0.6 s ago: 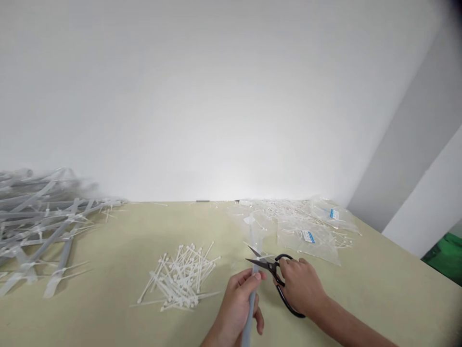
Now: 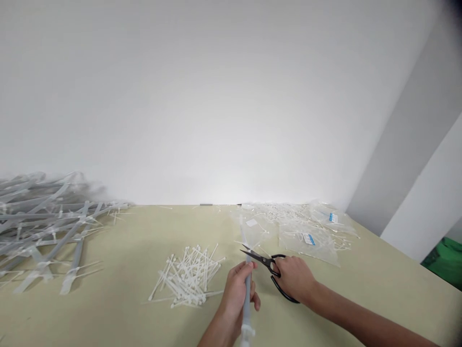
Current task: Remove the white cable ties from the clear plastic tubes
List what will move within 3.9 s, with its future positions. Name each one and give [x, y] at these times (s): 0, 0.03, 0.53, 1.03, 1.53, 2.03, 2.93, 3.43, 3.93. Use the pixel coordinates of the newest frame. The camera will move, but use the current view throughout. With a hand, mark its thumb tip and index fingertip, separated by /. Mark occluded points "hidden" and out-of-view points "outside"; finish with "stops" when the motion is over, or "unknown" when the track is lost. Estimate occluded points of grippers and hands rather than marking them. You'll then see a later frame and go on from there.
black scissors: [268, 262] [268, 263] [262, 260] [262, 262] [261, 267] [261, 262] [256, 264] [256, 268] [259, 268]
left hand: [253, 260]/[256, 265] [252, 260]/[255, 265] [251, 263]/[254, 269] [254, 264]/[256, 269] [255, 267]/[254, 275] [257, 276]/[259, 271] [251, 270]/[253, 274] stops
right hand: [278, 271]/[278, 273] [277, 271]/[277, 273] [269, 266]/[274, 263] [273, 269]/[273, 271] [273, 271]/[275, 274] [267, 267]/[272, 261] [269, 270]/[271, 273] [267, 276]/[270, 279] [268, 275]/[272, 277]

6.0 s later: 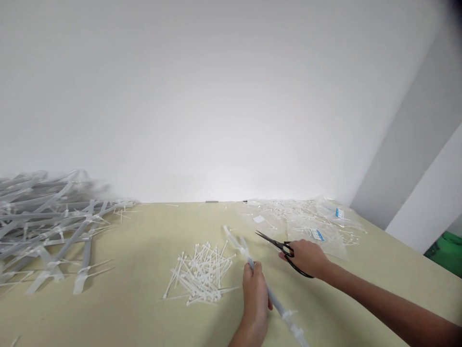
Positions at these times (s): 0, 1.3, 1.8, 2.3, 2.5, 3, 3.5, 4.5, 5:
clear Y-shaped plastic tube: [266, 287] [275, 270] [267, 267] [263, 267] [269, 268] [270, 278] [268, 279] [266, 276] [265, 275]
black scissors: [283, 248] [289, 262] stops
white cable tie: hidden hidden hidden hidden hidden [280, 271] [266, 257] stops
left hand: [259, 263]/[262, 269] [283, 269]/[284, 279] [276, 266]/[278, 273] [270, 260]/[273, 272] [272, 260]/[273, 270] [278, 264]/[282, 270] [257, 252]/[275, 275] unknown

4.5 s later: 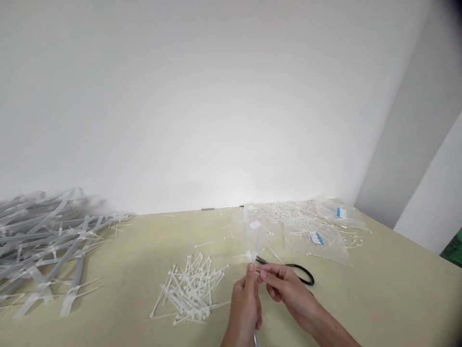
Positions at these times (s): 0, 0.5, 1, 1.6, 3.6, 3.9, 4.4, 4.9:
clear Y-shaped plastic tube: [255, 292] [254, 290] [253, 289] [253, 286] [244, 287] [250, 294] [264, 297] [259, 303]
white cable tie: [258, 272] [257, 272] [260, 274] [261, 270] [253, 263] [261, 269] [275, 282] [265, 289]
right hand: [261, 272]/[255, 273] [260, 272]/[254, 275] [261, 270]/[264, 287] [268, 268]/[271, 283] [243, 251]/[243, 254] [268, 249]/[267, 247] [272, 264]/[268, 259] [273, 266]/[267, 257]

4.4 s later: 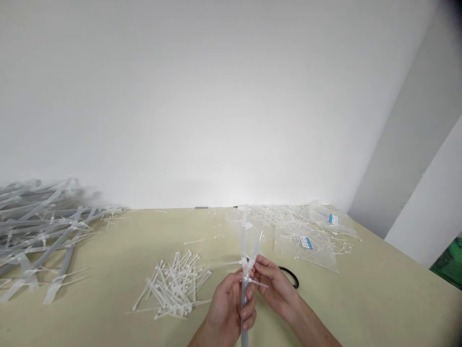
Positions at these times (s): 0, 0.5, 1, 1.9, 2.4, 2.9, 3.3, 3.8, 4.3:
clear Y-shaped plastic tube: [244, 297] [238, 303] [233, 301] [233, 303] [235, 306] [237, 307] [237, 306] [235, 304] [238, 307]
white cable tie: [256, 282] [246, 289] [243, 284] [243, 287] [247, 289] [250, 292] [248, 290] [246, 288] [250, 294]
left hand: [243, 272]/[251, 284] [237, 262]/[245, 284] [238, 264]/[236, 277] [240, 264]/[237, 276] [244, 268]/[240, 276] [246, 270]/[242, 273] [249, 272]/[243, 278] [238, 267]/[238, 275] [243, 270]/[245, 277]
right hand: [256, 265]/[253, 260] [256, 266]/[252, 257] [251, 275]/[250, 265] [252, 274]/[256, 279] [248, 276]/[251, 276] [248, 275]/[248, 278] [247, 277]/[246, 281] [252, 275]/[249, 269] [251, 277]/[248, 269]

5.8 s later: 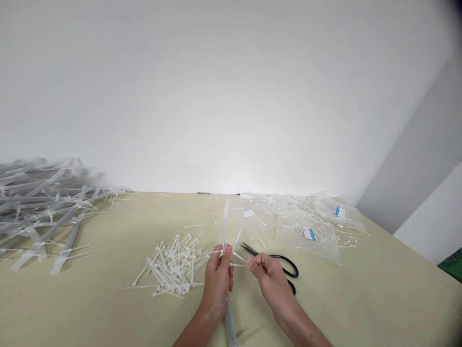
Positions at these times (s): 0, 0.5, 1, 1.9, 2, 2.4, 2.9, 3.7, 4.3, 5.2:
clear Y-shaped plastic tube: [227, 284] [225, 284] [236, 281] [240, 284] [240, 284] [239, 286] [218, 266] [203, 260] [216, 238] [212, 241]
white cable tie: [238, 265] [235, 264] [244, 260] [243, 262] [243, 262] [243, 264] [212, 241] [207, 227] [204, 216] [204, 216]
left hand: [232, 247]/[231, 254] [228, 247]/[229, 258] [238, 258]/[239, 251] [241, 262]/[244, 247] [240, 262]/[244, 251] [240, 262]/[244, 259] [211, 241]/[209, 233] [191, 235]/[192, 228] [234, 257]/[228, 232] [236, 261]/[228, 236]
right hand: [247, 258]/[253, 272] [247, 256]/[248, 267] [256, 248]/[254, 257] [245, 260]/[245, 269] [246, 260]/[246, 268] [247, 261]/[244, 263] [241, 268]/[234, 276] [233, 279]/[228, 287] [246, 262]/[241, 265] [244, 266]/[242, 267]

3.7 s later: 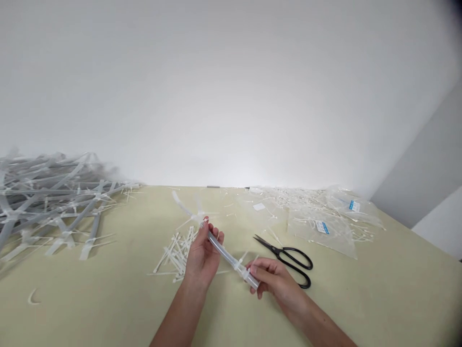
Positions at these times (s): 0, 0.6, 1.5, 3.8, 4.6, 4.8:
clear Y-shaped plastic tube: [221, 249] [232, 228] [228, 231] [253, 249] [243, 237] [239, 236]
white cable tie: [223, 218] [219, 207] [219, 207] [251, 211] [235, 210] [231, 211]
white cable tie: hidden hidden hidden hidden [283, 233] [291, 241]
left hand: [207, 226]/[208, 219] [253, 247]/[243, 223] [254, 250]/[244, 227] [260, 297]/[268, 246] [261, 263]/[255, 231] [255, 265]/[258, 239]
right hand: [251, 268]/[245, 275] [264, 252]/[257, 255] [261, 256]/[258, 257] [262, 242]/[263, 244] [276, 251]/[278, 254] [278, 250]/[279, 254]

